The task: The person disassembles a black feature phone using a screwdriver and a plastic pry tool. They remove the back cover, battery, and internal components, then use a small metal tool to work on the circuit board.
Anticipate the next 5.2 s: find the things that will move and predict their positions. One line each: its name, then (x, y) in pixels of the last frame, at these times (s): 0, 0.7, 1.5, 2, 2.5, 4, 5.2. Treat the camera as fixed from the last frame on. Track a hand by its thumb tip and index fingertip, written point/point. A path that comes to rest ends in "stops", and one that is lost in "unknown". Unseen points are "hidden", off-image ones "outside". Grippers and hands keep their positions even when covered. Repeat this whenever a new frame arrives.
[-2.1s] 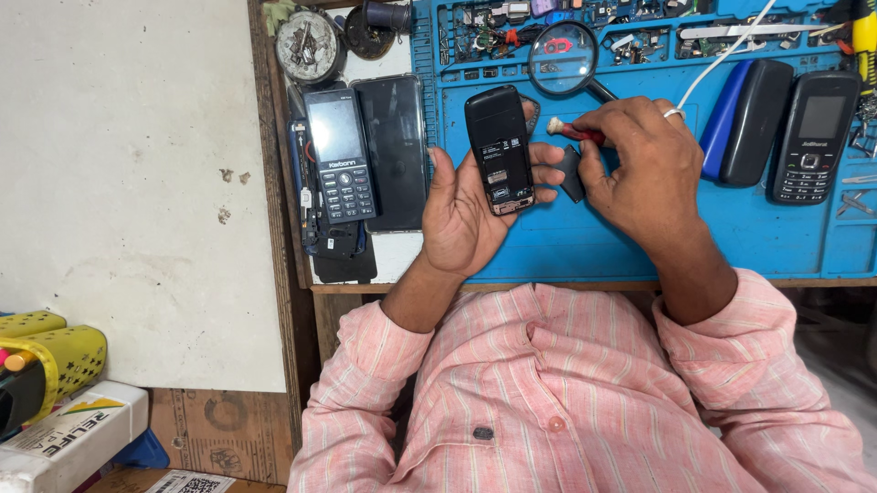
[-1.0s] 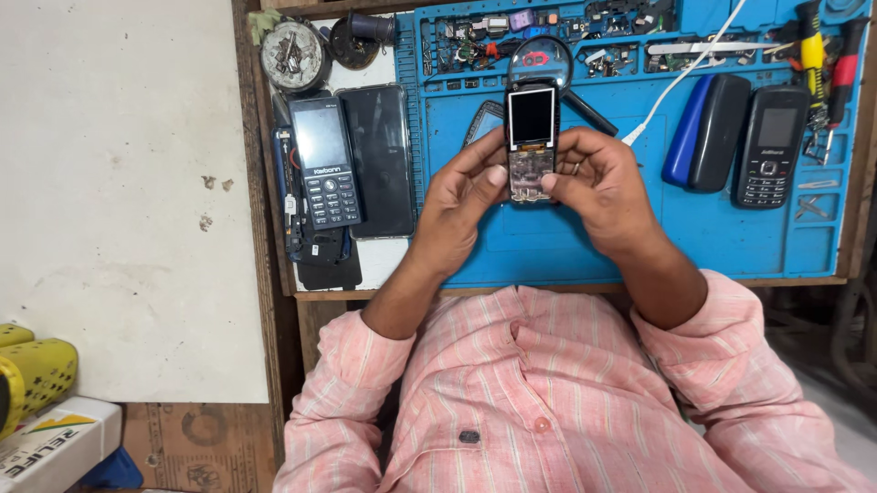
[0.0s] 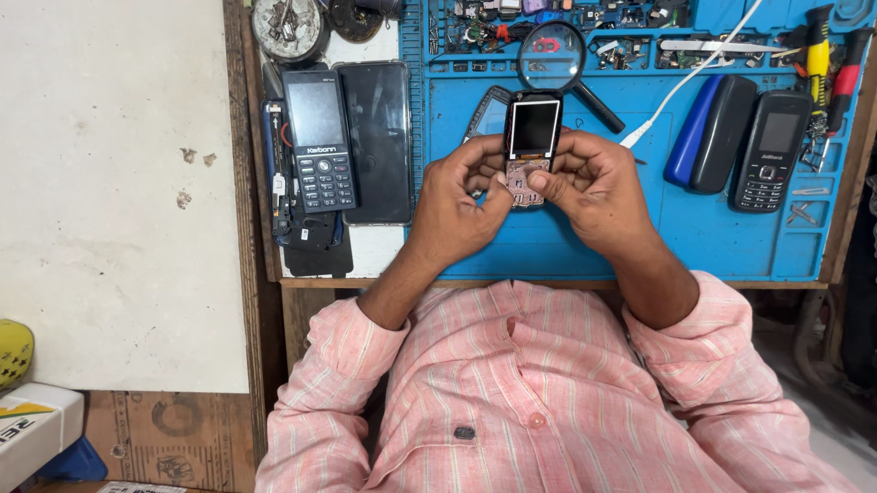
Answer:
phone circuit board with screen: (530, 153) (530, 156) (522, 161) (526, 153) (521, 150) (533, 132) (521, 144)
left hand: (502, 178)/(514, 142) (509, 179)/(513, 155) (500, 183)/(513, 165) (504, 175)/(518, 150) (524, 180)/(519, 156) (520, 178)/(520, 127) (517, 179)/(505, 161)
right hand: (532, 174)/(531, 152) (536, 180)/(533, 157) (534, 181)/(527, 166) (541, 176)/(533, 157) (554, 164)/(539, 153) (561, 164)/(551, 115) (549, 188)/(554, 126)

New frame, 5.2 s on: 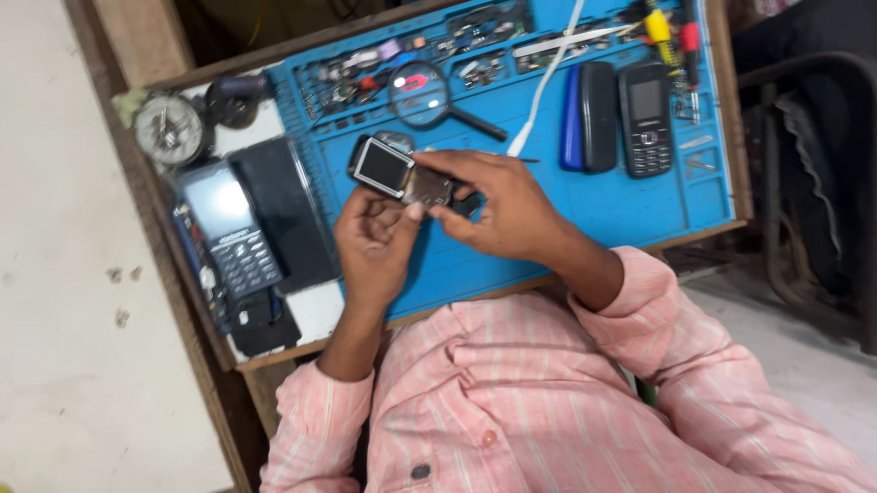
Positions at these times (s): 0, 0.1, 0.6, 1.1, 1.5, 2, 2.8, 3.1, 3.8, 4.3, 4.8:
phone circuit board with screen: (404, 178) (401, 178) (397, 186) (395, 181) (384, 177) (384, 157) (437, 221) (438, 221) (447, 225) stops
black phone housing: (401, 177) (398, 177) (396, 184) (393, 179) (381, 177) (380, 157) (434, 222) (435, 221) (444, 225) stops
metal tweezers: (569, 41) (569, 41) (568, 34) (567, 24) (566, 14) (511, 242) (568, 202) (564, 212) (557, 181) (565, 226) (561, 237)
left hand: (415, 208)/(399, 195) (408, 205)/(395, 190) (395, 210)/(397, 164) (380, 211)/(398, 151) (377, 210)/(379, 150) (393, 197)/(390, 124) (451, 254)/(438, 177) (453, 252)/(443, 181) (463, 258)/(461, 189) stops
right hand: (438, 211)/(423, 157) (469, 155)/(461, 117) (551, 55)/(543, 50) (540, 23)/outside outside (513, 254)/(517, 200) (510, 217)/(520, 203) (503, 222)/(510, 212) (503, 210)/(510, 198) (501, 227)/(515, 219) (498, 226)/(511, 222)

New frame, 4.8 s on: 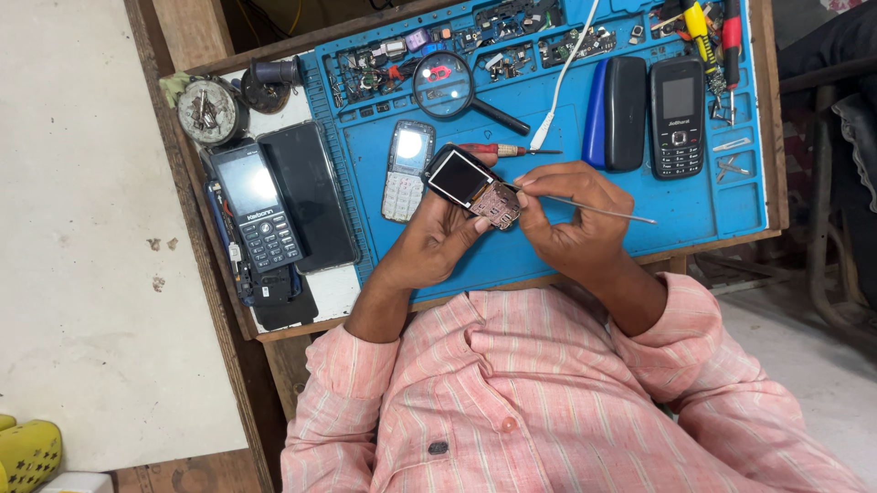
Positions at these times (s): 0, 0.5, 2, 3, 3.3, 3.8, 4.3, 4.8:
phone circuit board with screen: (474, 189) (476, 182) (472, 179) (466, 178) (461, 173) (469, 167) (486, 163) (483, 163)
black phone housing: (471, 189) (471, 182) (469, 180) (464, 180) (449, 185) (454, 181) (447, 186) (445, 186)
metal tweezers: (585, 207) (566, 203) (523, 214) (499, 234) (461, 287) (506, 254) (544, 198) (550, 121)
left hand: (490, 222)/(487, 156) (494, 214)/(488, 153) (498, 225)/(462, 129) (498, 221)/(453, 124) (495, 211)/(437, 126) (481, 196)/(457, 138) (484, 191)/(479, 165) (481, 191)/(478, 165)
right hand: (520, 189)/(534, 184) (515, 185)/(526, 179) (503, 207)/(517, 199) (497, 212)/(507, 211) (484, 225)/(482, 222) (507, 200)/(515, 197) (547, 170)/(557, 159) (586, 130)/(598, 147)

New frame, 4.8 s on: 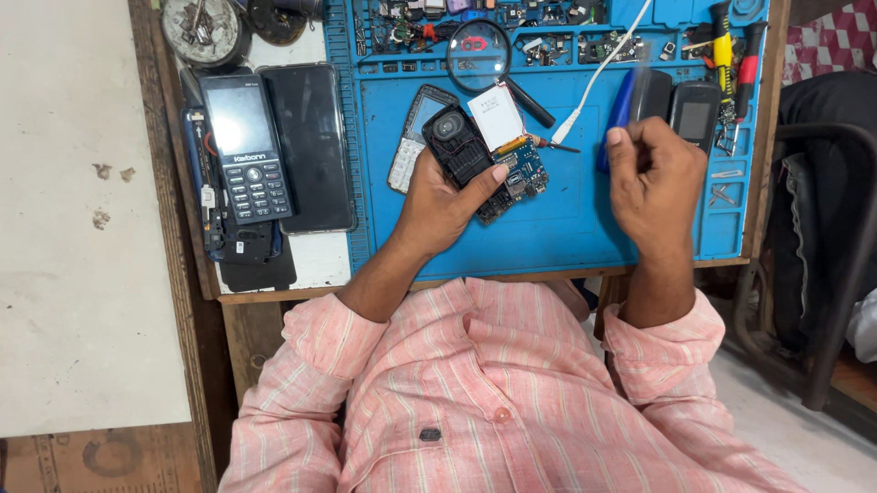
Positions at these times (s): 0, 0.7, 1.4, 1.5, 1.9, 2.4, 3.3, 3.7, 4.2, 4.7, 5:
phone circuit board with screen: (510, 142) (508, 142) (510, 141) (509, 141) (510, 142) (512, 143) (564, 98) (543, 89) (516, 127) (467, 159) (468, 164)
black phone housing: (466, 160) (464, 157) (465, 157) (464, 156) (466, 160) (467, 168) (453, 153) (461, 169) (482, 177) (484, 166) (484, 166)
metal tweezers: (634, 103) (584, 119) (596, 116) stops
left hand: (504, 171)/(503, 144) (501, 170)/(502, 139) (505, 170)/(505, 142) (503, 170)/(504, 141) (505, 171)/(506, 145) (465, 145)/(493, 140) (445, 164)/(445, 115) (430, 181)/(426, 124) (480, 216)/(463, 174) (471, 175)/(473, 160) (472, 184)/(473, 170)
right hand: (614, 127)/(620, 146) (606, 135)/(621, 135) (546, 185)/(549, 167) (541, 188)/(543, 164) (538, 186)/(537, 161) (542, 184)/(541, 161) (612, 121)/(608, 102) (598, 101)/(586, 84) (558, 148)/(557, 129) (485, 221)/(514, 178) (490, 214)/(509, 186)

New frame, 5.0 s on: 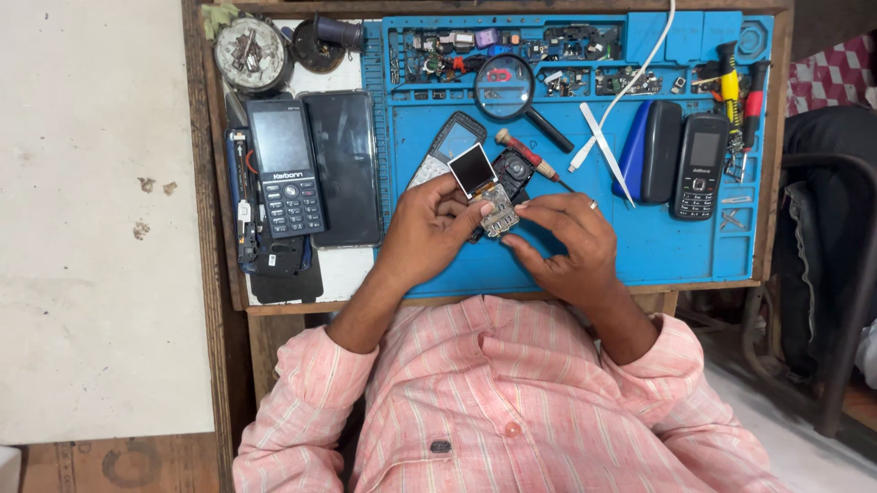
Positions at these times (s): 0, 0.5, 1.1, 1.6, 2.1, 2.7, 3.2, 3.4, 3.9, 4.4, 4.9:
phone circuit board with screen: (484, 190) (465, 188) (459, 185) (459, 175) (492, 193) (498, 233) (510, 235) (515, 241) (519, 260) stops
black phone housing: (504, 181) (504, 181) (504, 181) hidden hidden hidden (564, 241) (563, 247) (567, 251) (555, 241) (558, 237)
metal tweezers: (607, 153) (607, 153) (607, 153) (607, 153) (607, 153) (607, 153) (607, 153) (607, 153) (607, 153) (672, 204) (609, 222)
left hand: (487, 208)/(488, 196) (471, 205)/(464, 176) (464, 213)/(401, 132) (466, 208)/(412, 129) (478, 236)/(469, 156) (490, 259)/(494, 202) (500, 261)/(507, 206) (517, 269)/(519, 213) (520, 284)/(519, 238) stops
right hand: (504, 237)/(522, 211) (506, 225)/(521, 193) (521, 194)/(497, 155) (482, 213)/(490, 166) (518, 213)/(521, 178) (534, 240)/(518, 208) (540, 248)/(536, 208) (539, 260)/(540, 212) (599, 218)/(615, 194) (630, 205)/(633, 200) (570, 234)/(587, 220)

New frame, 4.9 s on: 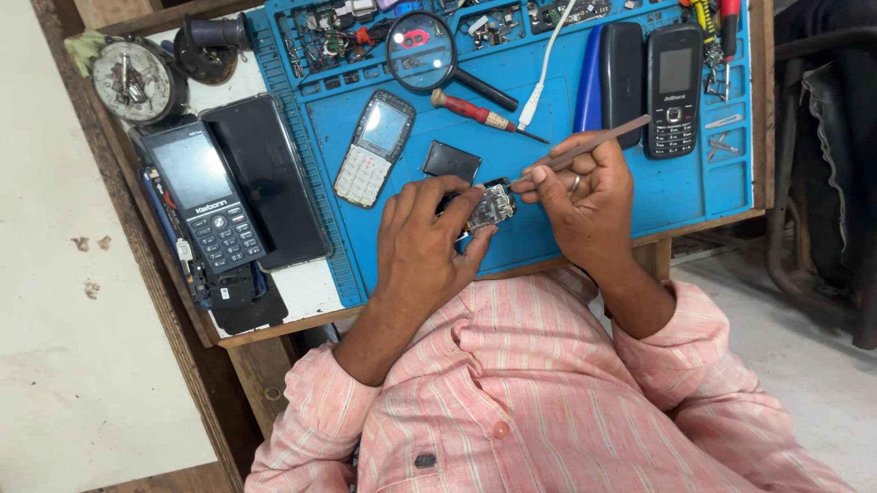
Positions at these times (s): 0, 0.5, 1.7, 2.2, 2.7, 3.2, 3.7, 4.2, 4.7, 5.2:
metal tweezers: (581, 148) (576, 150) (566, 170) (529, 194) (543, 186) (547, 207) (545, 229) (585, 189) (567, 194) (503, 190)
left hand: (489, 232)/(482, 192) (493, 230)/(483, 189) (491, 230)/(479, 213) (490, 232)/(483, 176) (490, 235)/(493, 179) (491, 235)/(492, 196) (490, 235)/(485, 204) (494, 236)/(480, 213) (492, 234)/(467, 223) (483, 237)/(481, 174)
right hand: (542, 168)/(559, 149) (535, 167)/(553, 153) (545, 186)/(533, 191) (514, 206)/(503, 178) (531, 194)/(528, 162) (554, 211)/(546, 197) (544, 239)/(537, 226) (597, 199)/(581, 197) (590, 222)/(566, 191) (500, 218)/(494, 191)

